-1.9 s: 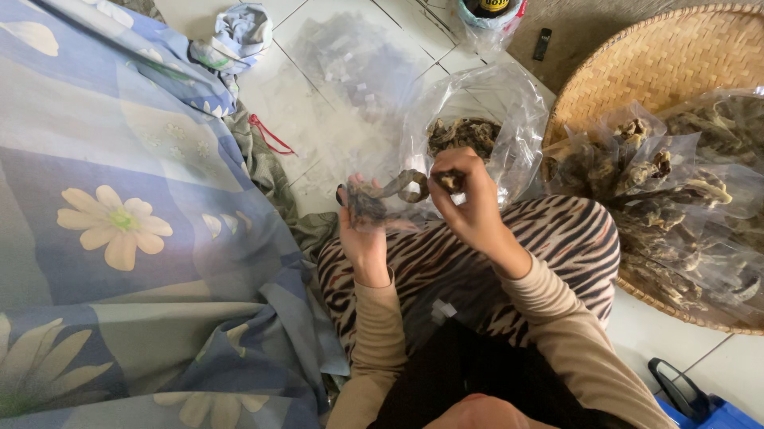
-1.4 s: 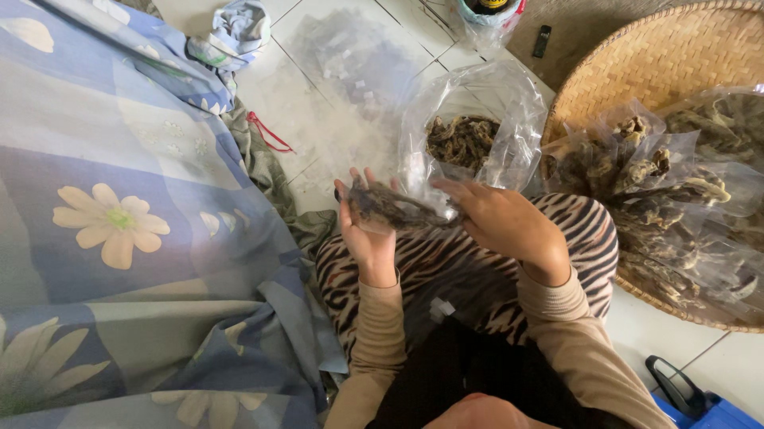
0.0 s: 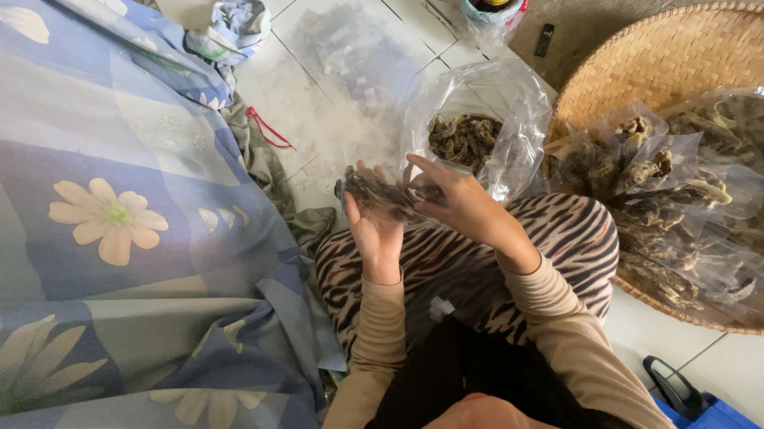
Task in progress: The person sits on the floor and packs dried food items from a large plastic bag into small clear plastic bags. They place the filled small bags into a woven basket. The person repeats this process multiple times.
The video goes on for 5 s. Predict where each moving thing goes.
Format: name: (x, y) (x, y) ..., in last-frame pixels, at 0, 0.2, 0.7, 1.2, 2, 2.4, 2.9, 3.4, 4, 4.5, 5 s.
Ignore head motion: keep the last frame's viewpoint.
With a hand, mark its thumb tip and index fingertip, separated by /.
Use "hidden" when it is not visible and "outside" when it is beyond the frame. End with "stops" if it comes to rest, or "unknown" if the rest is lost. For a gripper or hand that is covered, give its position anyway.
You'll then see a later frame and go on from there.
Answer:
curved dried food piece: (412, 191) (408, 190) (407, 190) (403, 191) (401, 183) (391, 183) hidden hidden hidden hidden hidden
right hand: (416, 210)/(408, 151) (414, 216)/(405, 154) (411, 216)/(412, 183) (424, 220)/(405, 176) (427, 197)/(438, 185) (426, 222)/(412, 192) (448, 200)/(457, 187) (432, 179)/(434, 162) (436, 206)/(412, 182) (421, 190)/(423, 178) (414, 218)/(420, 207)

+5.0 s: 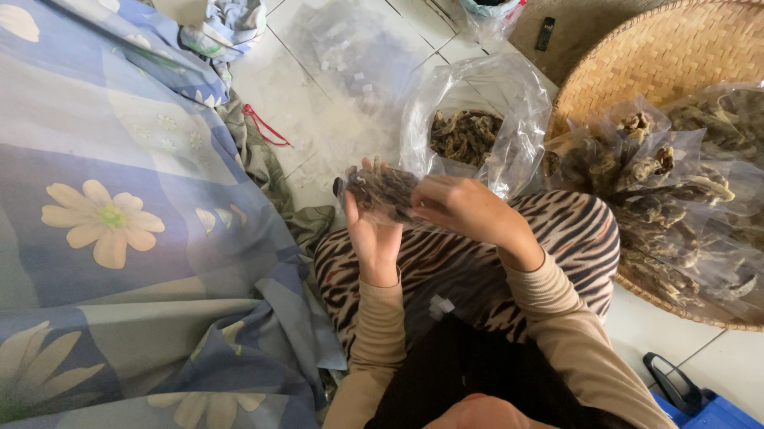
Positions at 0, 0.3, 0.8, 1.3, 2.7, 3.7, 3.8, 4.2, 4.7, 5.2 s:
small clear bag of dried food: (384, 191) (379, 189) (363, 190) (369, 193) (386, 197) (386, 193) (389, 190) (372, 191) stops
short dried food piece: hidden hidden hidden hidden (441, 188) (396, 178) (394, 173) hidden hidden hidden
left hand: (346, 192)/(353, 168) (339, 194)/(344, 170) (331, 189)/(335, 172) (339, 189)/(346, 173) (353, 189)/(363, 172) (355, 189)/(371, 172) (358, 191)/(374, 174) (340, 192)/(354, 168) (334, 192)/(342, 169) (338, 192)/(347, 170)
right hand: (414, 215)/(420, 204) (431, 206)/(416, 175) (476, 146)/(466, 137) (454, 172)/(452, 164) (452, 207)/(455, 184) (424, 214)/(414, 183) (421, 210)/(412, 173) (448, 171)/(435, 161) (455, 149)/(442, 146) (481, 134)/(491, 109)

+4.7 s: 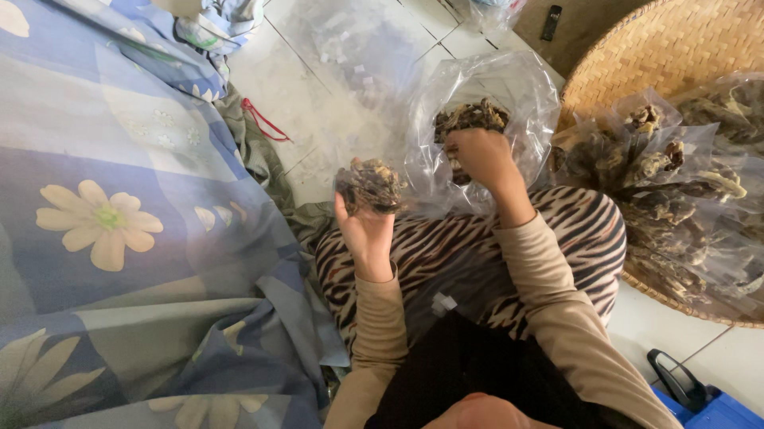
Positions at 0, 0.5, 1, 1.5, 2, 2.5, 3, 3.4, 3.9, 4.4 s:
small clear bag of dried food: (370, 187) (373, 189) (374, 188) (376, 188) (385, 192) (378, 186) (375, 180) (366, 176) (376, 176) (426, 181)
long thin dried food strip: hidden hidden hidden (479, 153) (435, 174) (386, 161) (372, 151) (351, 150) (372, 148) (424, 146)
left hand: (337, 189)/(345, 164) (341, 188)/(350, 166) (343, 189)/(354, 162) (345, 187)/(358, 160) (351, 189)/(362, 162) (343, 191)/(353, 165) (336, 191)/(356, 167) (329, 199)/(345, 167) (333, 194)/(356, 162) (404, 220)/(318, 177)
right hand: (461, 146)/(447, 142) (489, 131)/(500, 106) (465, 167)/(462, 164) (502, 162)/(499, 146) (466, 188)/(474, 181) (440, 201)/(415, 170) (421, 196)/(401, 161) (422, 191)/(402, 146) (429, 173)/(422, 148) (508, 151)/(488, 178)

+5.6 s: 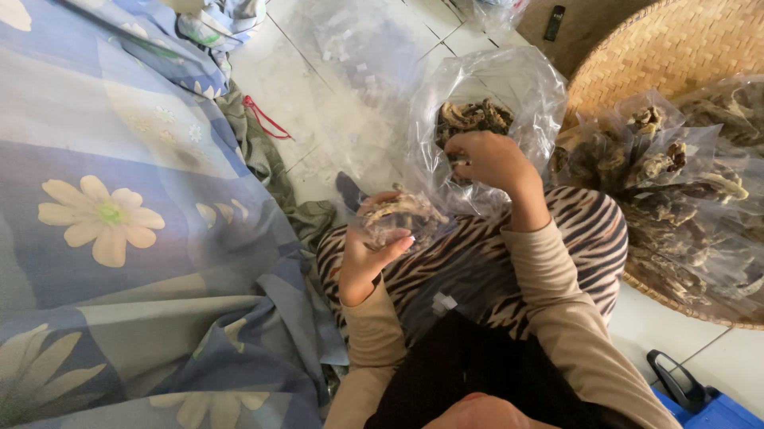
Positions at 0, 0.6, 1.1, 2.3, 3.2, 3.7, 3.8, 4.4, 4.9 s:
small clear bag of dried food: (402, 222) (454, 231) (440, 230) (450, 229) (444, 227) (447, 219) (456, 220) (572, 187) outside
knobbly dried food piece: (458, 160) (553, 167) (465, 232) hidden hidden hidden hidden hidden hidden
left hand: (411, 238)/(402, 209) (441, 258)/(445, 208) (444, 254)/(447, 208) (453, 256)/(454, 200) (455, 248)/(454, 198) (445, 230)/(443, 200) (449, 232)/(448, 202) (467, 225)/(459, 187) (473, 270)/(480, 235)
right hand: (459, 170)/(450, 152) (544, 177)/(568, 156) (476, 243)/(461, 216) (491, 226)/(459, 204) (466, 237)/(440, 219) (485, 189)/(487, 172) (483, 201)/(493, 186) (645, 152)/(609, 150) outside

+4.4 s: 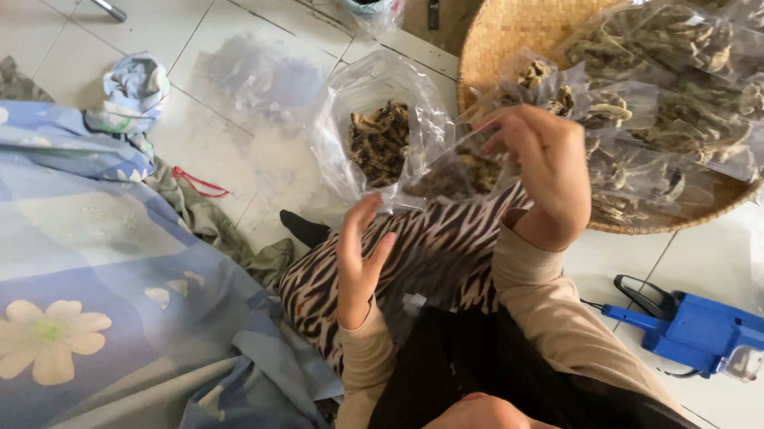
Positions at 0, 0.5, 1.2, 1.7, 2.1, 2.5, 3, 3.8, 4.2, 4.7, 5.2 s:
small clear bag of dried food: (460, 173) (649, 43) (537, 28) (476, 44) stops
empty small clear bag: hidden hidden hidden hidden (405, 235) (440, 256) (421, 251) (445, 286) stops
left hand: (394, 231)/(376, 197) (425, 268)/(422, 233) (426, 250)/(426, 245) (423, 249)/(422, 246) (353, 222)/(354, 217) (406, 268)/(415, 241) (424, 244)/(425, 237) (416, 272)/(449, 241) (419, 265)/(444, 255) (418, 275)/(441, 223) (418, 274)/(437, 220)
right hand: (518, 121)/(491, 127) (714, 66)/(692, 50) (556, 39)/(536, 43) (488, 85)/(483, 86) (502, 66)/(493, 66) (436, 181)/(422, 165) (422, 196)/(411, 184) (402, 225)/(396, 209) (397, 227)/(391, 211) (388, 232)/(383, 218) (392, 233)/(384, 219)

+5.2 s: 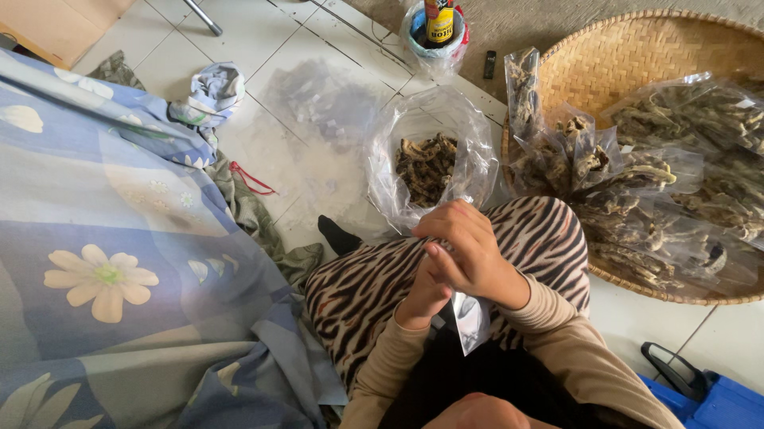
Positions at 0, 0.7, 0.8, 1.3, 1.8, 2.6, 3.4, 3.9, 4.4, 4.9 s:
empty small clear bag: (466, 307) (471, 308) (468, 305) (403, 251) (354, 242) (376, 252) (355, 248) (364, 251) (368, 253) (374, 250)
left hand: (443, 293)/(468, 246) (458, 286)/(471, 241) (456, 291)/(462, 240) (382, 265)/(381, 253) (374, 260)/(383, 244) (347, 264)/(315, 203) (283, 246)/(301, 205) (297, 236)/(321, 201) (305, 232)/(329, 200) (311, 229)/(334, 200)
right hand: (427, 244)/(422, 230) (431, 242)/(426, 228) (428, 242)/(426, 227) (401, 355)/(384, 351) (379, 283)/(352, 263) (360, 270)/(340, 225) (416, 177)/(416, 150) (424, 161)/(454, 122) (435, 172)/(446, 138) (431, 167)/(430, 141)

